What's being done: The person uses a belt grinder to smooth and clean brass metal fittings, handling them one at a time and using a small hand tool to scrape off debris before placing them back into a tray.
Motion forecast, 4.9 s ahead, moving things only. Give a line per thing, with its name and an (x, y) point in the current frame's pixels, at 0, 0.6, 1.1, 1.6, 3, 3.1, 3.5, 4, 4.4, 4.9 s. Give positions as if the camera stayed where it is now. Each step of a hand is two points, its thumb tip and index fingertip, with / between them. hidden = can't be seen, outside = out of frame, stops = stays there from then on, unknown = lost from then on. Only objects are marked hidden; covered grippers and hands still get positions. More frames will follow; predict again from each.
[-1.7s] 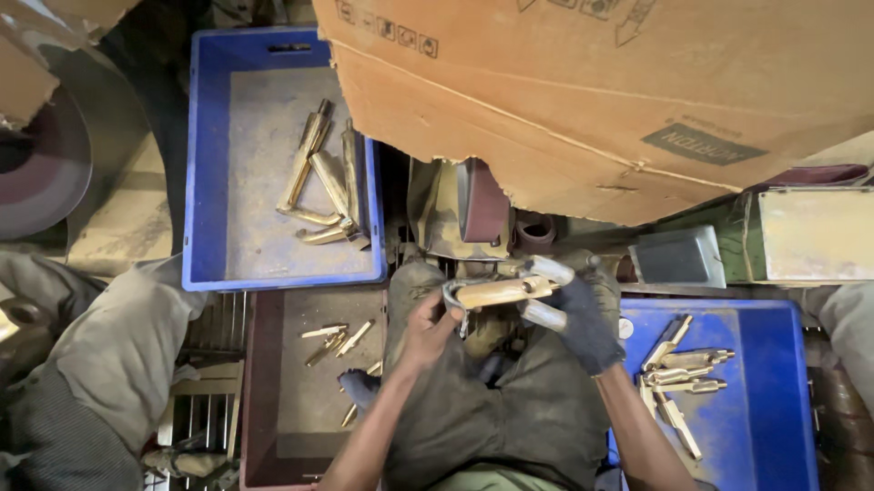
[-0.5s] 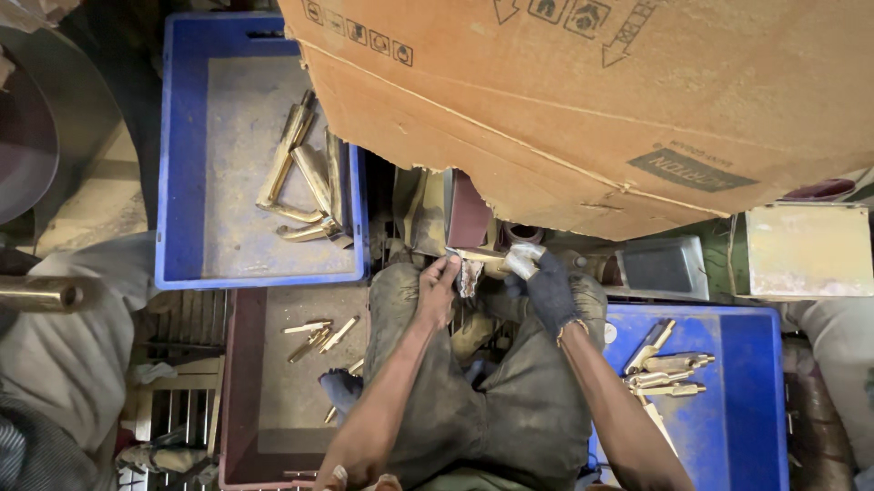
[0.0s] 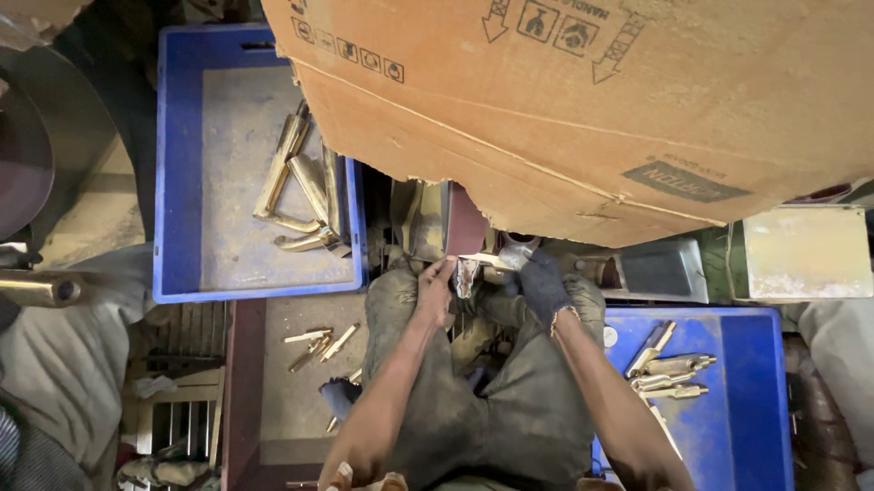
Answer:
brass fitting: (489, 261) (486, 256) (482, 254) (486, 256) (466, 254) (465, 256) (461, 261) (486, 333) (360, 325) hidden
small worn gray cloth pad: (464, 277) (465, 275) (463, 276) (460, 275) (447, 275) (447, 281) (441, 281) (442, 320) (308, 324) (322, 329)
left hand: (452, 258)/(463, 261) (453, 261)/(464, 260) (452, 264)/(462, 259) (447, 258)/(457, 259) (432, 262)/(441, 261) (432, 270)/(441, 268) (427, 271)/(436, 270) (439, 312)/(452, 292) (317, 335)/(322, 326) (296, 394)/(311, 396)
right hand: (509, 255)/(503, 254) (512, 253)/(509, 250) (513, 252)/(509, 246) (504, 249)/(501, 251) (495, 248)/(491, 243) (497, 255)/(493, 247) (489, 261)/(482, 260) (505, 361)/(521, 327) (592, 354)/(601, 336) (640, 419)/(656, 419)

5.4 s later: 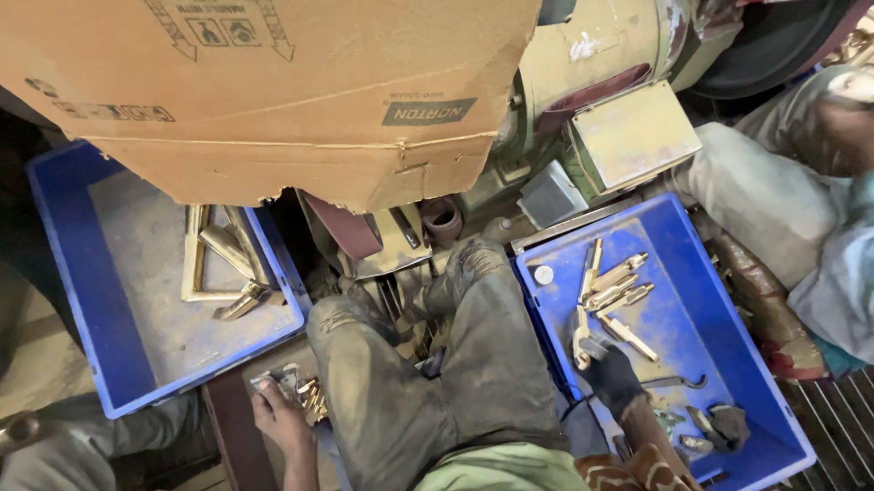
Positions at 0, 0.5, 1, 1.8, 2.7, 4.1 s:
brass fitting: (582, 338) (522, 314) (416, 290) (398, 261) (396, 258) (391, 268)
small worn gray cloth pad: (277, 383) (371, 331) (360, 317) (362, 292) (363, 289) (353, 296)
left hand: (265, 383)/(280, 387) (357, 335)/(368, 329) (347, 311)/(368, 302) (347, 282)/(363, 275) (348, 280)/(362, 273) (366, 293)/(343, 280)
right hand: (578, 354)/(580, 337) (518, 309)/(513, 277) (412, 299)/(409, 272) (387, 259)/(386, 256) (384, 254)/(385, 247) (389, 257)/(380, 253)

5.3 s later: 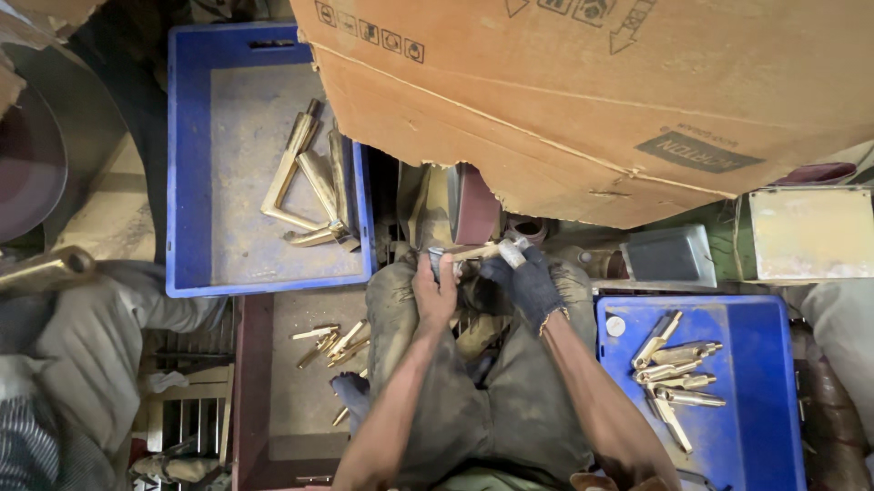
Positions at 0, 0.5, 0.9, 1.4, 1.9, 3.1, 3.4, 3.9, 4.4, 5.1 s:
brass fitting: (481, 252) (481, 251) (479, 251) (482, 269) (492, 307) (494, 255) stops
small worn gray cloth pad: (437, 263) (442, 264) (446, 268) (463, 277) (443, 312) (472, 272) stops
left hand: (448, 255)/(449, 261) (437, 249)/(450, 254) (435, 245)/(451, 253) (461, 250)/(477, 260) (451, 324)/(449, 289) (461, 254)/(473, 258) (460, 255)/(472, 257) (462, 259)/(475, 259) (461, 256)/(473, 258) (457, 257)/(468, 259)
right hand: (506, 245)/(499, 242) (509, 249)/(516, 232) (502, 253)/(514, 235) (482, 285)/(499, 267) (520, 322)/(529, 280) (516, 254)/(514, 252) (516, 252)/(510, 253) (526, 253)/(524, 244) (519, 247)/(514, 247) (515, 244)/(512, 245)

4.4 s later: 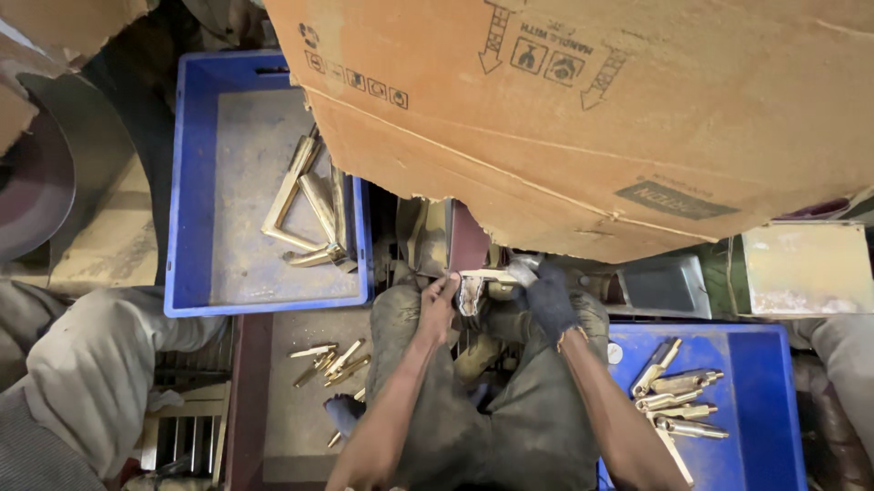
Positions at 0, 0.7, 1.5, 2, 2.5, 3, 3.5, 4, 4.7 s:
brass fitting: (492, 276) (489, 276) (478, 274) (472, 277) (470, 282) (473, 318) (296, 352) hidden hidden
small worn gray cloth pad: (470, 293) (465, 294) (458, 293) (452, 294) (447, 296) (432, 319) (286, 395) (322, 401) (327, 384)
left hand: (457, 276)/(468, 278) (453, 277)/(464, 279) (444, 280)/(456, 277) (438, 278)/(450, 280) (433, 278)/(444, 280) (431, 318)/(441, 310) (268, 372)/(279, 367) (338, 386)/(311, 388) (308, 350)/(342, 348)
right hand: (513, 268)/(509, 268) (509, 265)/(507, 265) (505, 267)/(501, 263) (495, 264)/(492, 268) (491, 267)/(487, 274) (500, 369)/(507, 338) (659, 409)/(658, 399) outside/(622, 484) (706, 409)/(720, 418)

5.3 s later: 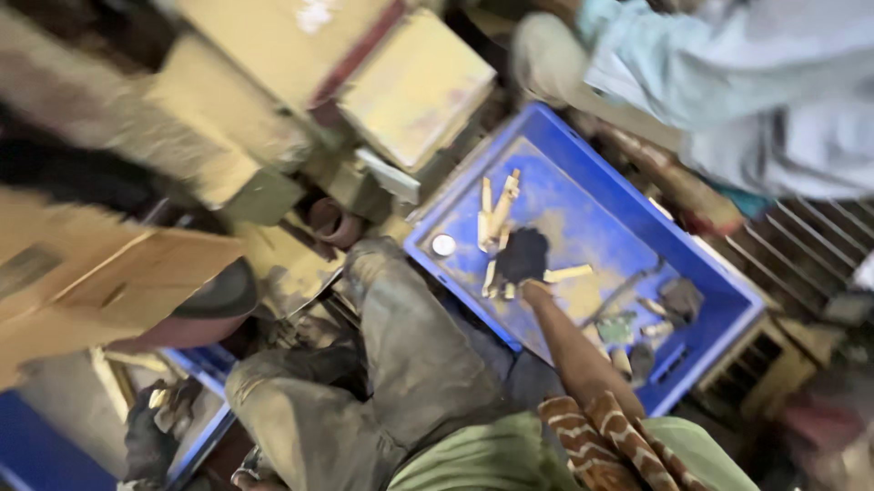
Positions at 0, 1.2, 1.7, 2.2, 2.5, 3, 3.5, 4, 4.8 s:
brass fitting: (565, 274) (511, 297) (295, 381) (270, 429) (224, 422) (247, 352) (252, 334) (244, 338) (237, 346)
small worn gray cloth pad: (254, 468) (240, 477) (278, 418) (271, 432) (229, 447) (276, 362) (288, 336) (281, 339) (278, 348)
left hand: (167, 394)/(156, 376) (227, 465)/(226, 459) (269, 430)/(280, 414) (265, 426)/(287, 416) (213, 454)/(237, 422) (253, 364)/(267, 345) (264, 334)/(279, 323) (258, 338)/(272, 328) (255, 347)/(268, 336)
right hand: (499, 256)/(510, 249) (525, 287)/(515, 270) (326, 379)/(322, 337) (301, 413)/(273, 390) (272, 390)/(254, 367) (265, 337)/(263, 321) (251, 334)/(253, 309) (233, 341)/(247, 321) (227, 348)/(242, 330)

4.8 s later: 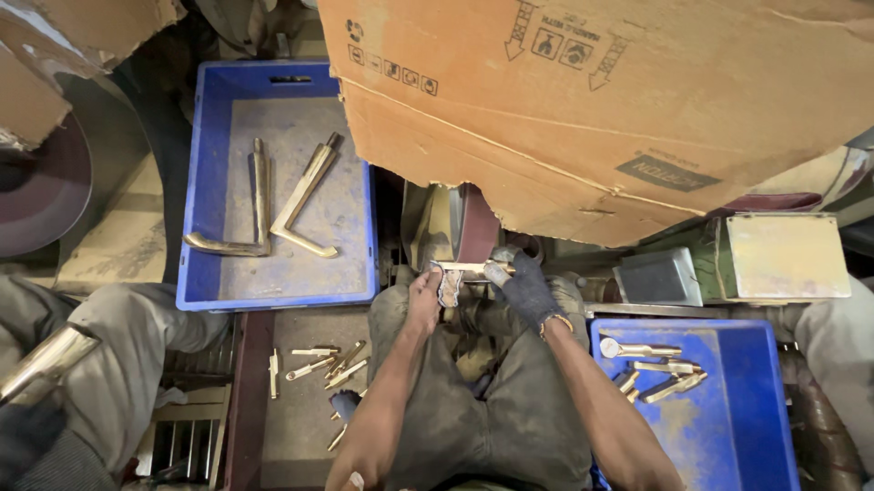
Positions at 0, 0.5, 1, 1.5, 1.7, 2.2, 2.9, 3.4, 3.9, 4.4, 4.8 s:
brass fitting: (472, 267) (492, 270) (504, 308) (478, 285) (479, 276) (481, 271) (480, 265) (481, 264) (478, 264) (485, 272) (490, 313)
small worn gray cloth pad: (448, 285) (464, 286) (460, 311) (446, 295) (454, 288) (464, 288) (451, 276) (443, 272) (447, 278) (461, 284) (448, 316)
left hand: (438, 268)/(451, 271) (454, 268)/(467, 271) (455, 311)/(468, 300) (453, 304)/(449, 280) (464, 296)/(453, 274) (475, 287)/(460, 274) (458, 272)/(452, 271) (444, 264)/(450, 266) (433, 257)/(451, 266) (447, 256)/(464, 268) (439, 307)/(461, 301)
right hand: (487, 266)/(494, 264) (507, 271)/(510, 263) (533, 320)/(533, 293) (517, 272)/(506, 255) (512, 263)/(503, 258) (504, 257)/(493, 253) (503, 252)/(495, 256) (508, 259)/(503, 254) (505, 264)/(513, 247) (487, 272)/(502, 256) (509, 339)/(529, 297)

